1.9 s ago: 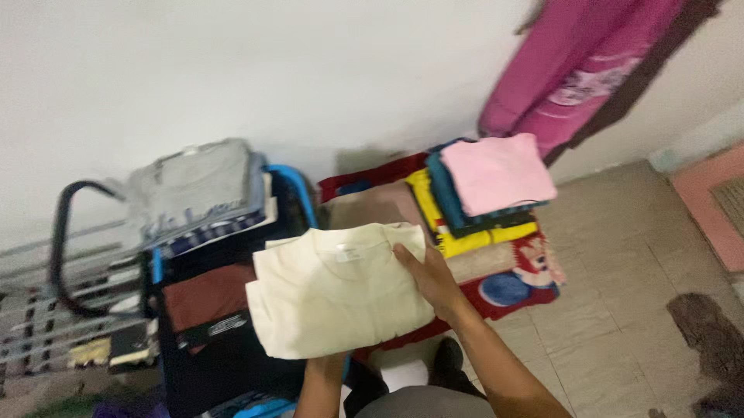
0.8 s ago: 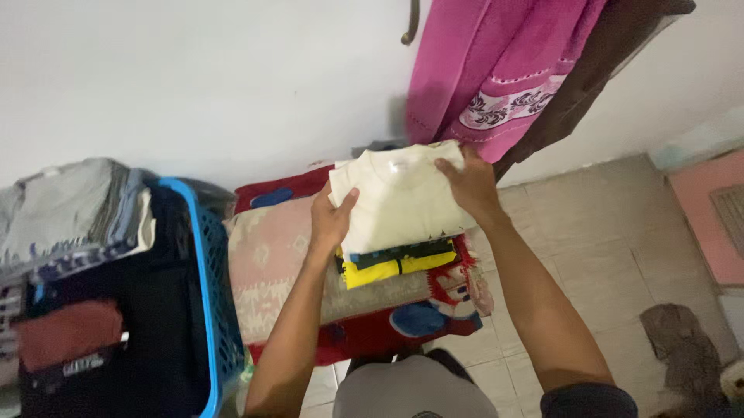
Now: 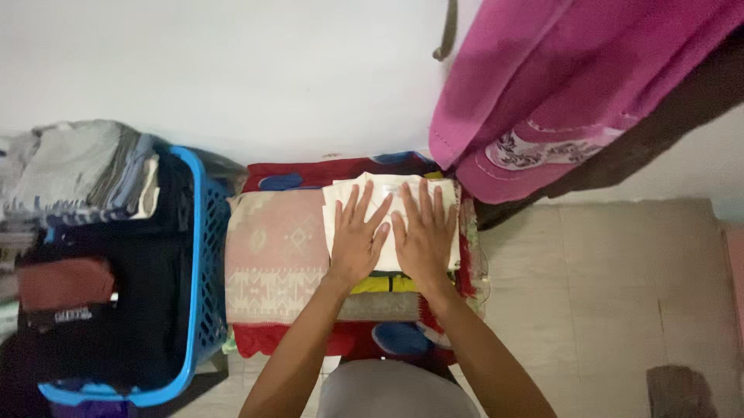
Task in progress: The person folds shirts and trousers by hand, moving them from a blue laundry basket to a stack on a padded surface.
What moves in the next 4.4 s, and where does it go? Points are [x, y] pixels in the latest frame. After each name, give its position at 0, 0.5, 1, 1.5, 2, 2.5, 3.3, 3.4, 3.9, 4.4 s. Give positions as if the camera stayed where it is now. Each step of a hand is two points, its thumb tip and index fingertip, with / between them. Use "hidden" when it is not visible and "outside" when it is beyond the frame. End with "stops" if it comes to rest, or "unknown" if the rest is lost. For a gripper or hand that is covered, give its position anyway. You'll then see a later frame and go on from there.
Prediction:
grey T-shirt with blue script: [64, 168] [64, 168] [64, 168] [64, 168] [36, 159] [53, 264] [401, 371] [407, 376] [411, 232] [407, 212]
left hand: [388, 225]/[391, 195] [337, 269]/[315, 231] [141, 294]/[87, 267] [35, 290]/outside [60, 311]/[50, 265] [63, 268]/[82, 236] [353, 357]/[367, 338] [372, 369]/[375, 337] [352, 231]/[349, 208] [365, 216]/[329, 181]
right hand: [394, 215]/[405, 186] [358, 259]/[362, 220] [171, 284]/[162, 252] [13, 248]/[4, 227] [19, 195]/outside outside [448, 381]/[456, 381] [454, 381]/[459, 383] [472, 214]/[499, 204] [450, 190]/[488, 183]

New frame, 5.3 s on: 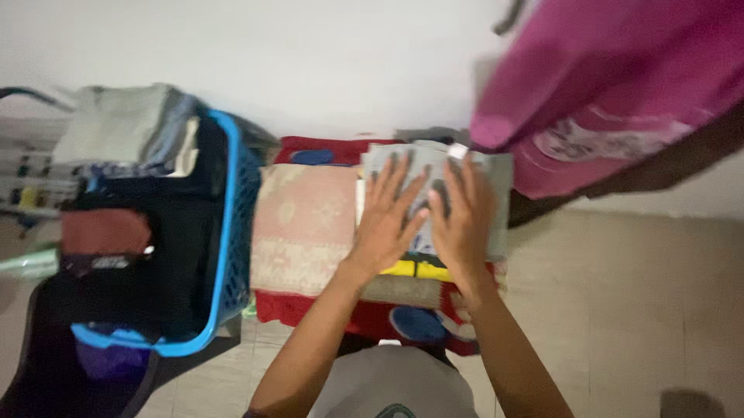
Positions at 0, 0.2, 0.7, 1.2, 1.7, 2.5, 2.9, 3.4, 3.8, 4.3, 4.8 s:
plain grey T-shirt: [114, 123] [114, 123] [114, 123] [99, 101] [32, 192] [225, 356] [384, 395] [430, 302] [438, 204] [435, 198] [435, 198]
left hand: [426, 213]/[423, 172] [349, 239]/[340, 193] [43, 244]/[3, 215] [75, 236]/[65, 213] [3, 234]/[25, 208] [178, 325]/[225, 324] [343, 383]/[355, 351] [369, 286]/[371, 258] [383, 189]/[381, 177] [356, 206]/[343, 181] [317, 263]/[295, 228]
right hand: [430, 195]/[445, 163] [375, 224]/[387, 189] [77, 226]/[66, 197] [89, 143]/[72, 113] [36, 219]/[7, 196] [238, 380]/[272, 364] outside [496, 307]/[524, 311] [491, 188]/[516, 185] [381, 216]/[395, 176] [330, 243]/[336, 204]

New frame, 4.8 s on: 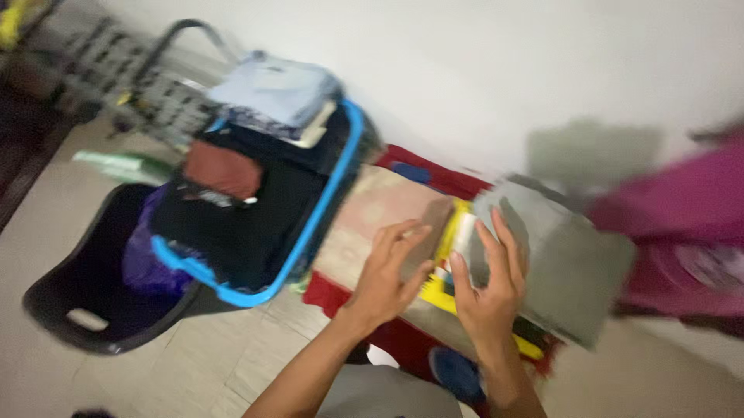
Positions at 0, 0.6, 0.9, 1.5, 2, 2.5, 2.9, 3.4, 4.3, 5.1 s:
light blue V-neck T-shirt: [273, 88] [273, 88] [266, 63] [253, 146] [401, 290] [479, 376] [562, 255] [535, 242] [547, 226] [547, 226]
left hand: [428, 267]/[426, 229] [184, 146]/[173, 119] [189, 152]/[188, 130] [235, 149]/[268, 148] [373, 265]/[402, 278] [437, 336]/[437, 325] [482, 214]/[481, 205] [487, 207]/[485, 174] [515, 256]/[532, 213] [171, 224]/[155, 191]
right hand: [451, 256]/[475, 223] [230, 98]/[234, 71] [248, 91]/[252, 67] [188, 181]/[205, 154] [443, 342]/[451, 328] outside [683, 302]/[704, 314] [624, 255]/[660, 265] [561, 245]/[587, 224] [156, 224]/[159, 211]

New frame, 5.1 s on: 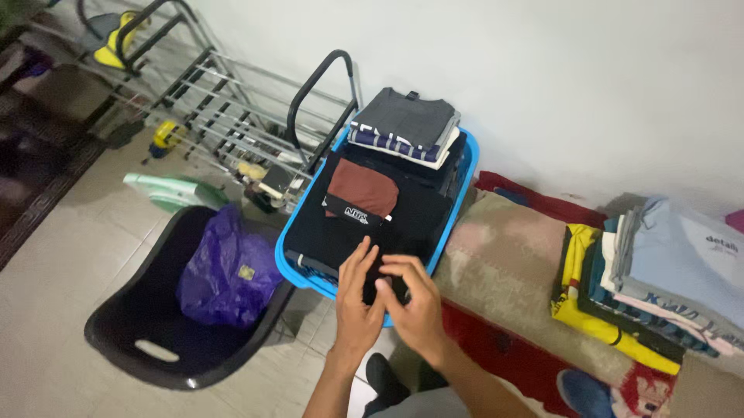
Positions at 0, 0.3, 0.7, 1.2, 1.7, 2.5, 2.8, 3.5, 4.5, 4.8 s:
dark grey T-shirt: [403, 118] [403, 118] [412, 125] [382, 199] [449, 321] [703, 403] [741, 304] [696, 282] [715, 274] [715, 274]
grey T-shirt with navy COOL print: hidden hidden [424, 132] [424, 132] [424, 132] [424, 132] [424, 132] [424, 132] [424, 132] [397, 132]
left hand: [388, 281]/[378, 248] [373, 240]/[361, 210] [377, 222]/[372, 197] [353, 184]/[380, 178] [435, 267]/[474, 280] [687, 365]/[657, 353] outside/[722, 259] [689, 242]/[669, 228] [435, 213]/[429, 188] [363, 191]/[360, 180]
right hand: [381, 281]/[384, 268] [393, 177]/[400, 162] [394, 133]/[399, 117] [374, 220]/[373, 196] [517, 342]/[508, 329] outside outside outside [453, 198]/[463, 191] [372, 155]/[381, 123]

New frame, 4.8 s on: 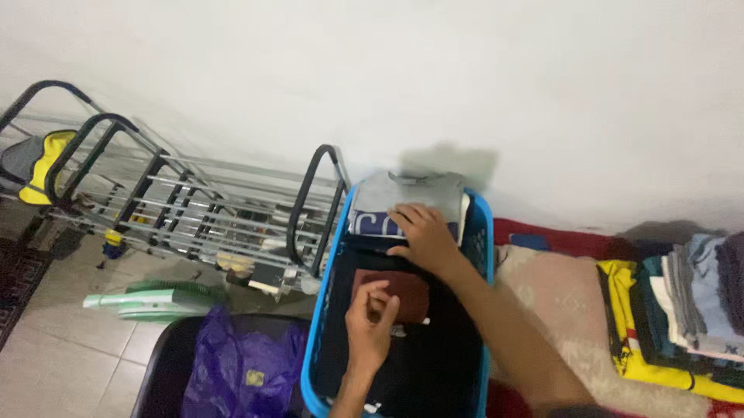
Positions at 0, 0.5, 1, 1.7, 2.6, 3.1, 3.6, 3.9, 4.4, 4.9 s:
grey T-shirt with navy COOL print: [407, 207] [415, 211] [588, 410] outside [738, 292] outside outside stops
white T-shirt with green lettering: [464, 215] [464, 215] [464, 215] [464, 215] [464, 215] [464, 215] [464, 215] [464, 215] [464, 215] [404, 198]
left hand: [396, 295]/[387, 281] [393, 276]/[399, 271] [651, 385]/[652, 377] outside [730, 274]/[701, 245] [728, 277]/[700, 250] [742, 315]/[701, 277] [600, 399]/[582, 371] [406, 390]/[395, 371] [390, 319]/[383, 305]
right hand: [391, 246]/[393, 210] [434, 236]/[429, 220] outside outside outside outside outside [649, 392]/[662, 391] [410, 399]/[415, 391] [401, 227]/[404, 204]

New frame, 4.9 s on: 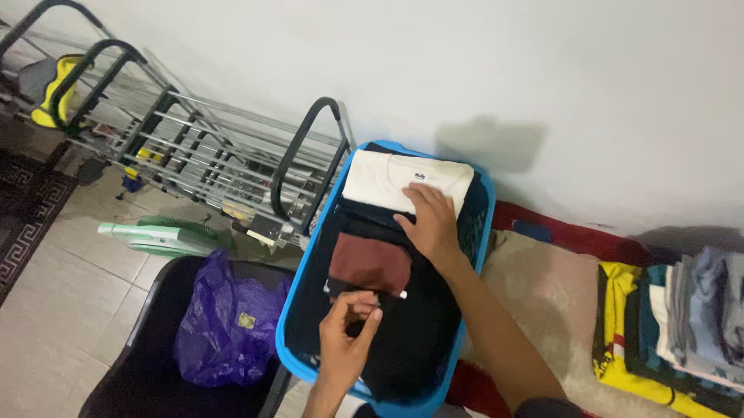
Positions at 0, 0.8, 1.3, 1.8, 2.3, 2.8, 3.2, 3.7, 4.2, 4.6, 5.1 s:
white T-shirt with green lettering: [407, 183] [388, 228] [467, 378] outside outside outside outside outside outside outside outside
left hand: [377, 313]/[371, 298] [371, 313]/[351, 271] outside/[456, 402] outside outside outside outside outside [729, 312]/[718, 276] [717, 312]/[702, 279] outside/[725, 267]
right hand: [399, 216]/[405, 192] [426, 267]/[428, 244] outside outside outside outside outside outside outside outside outside

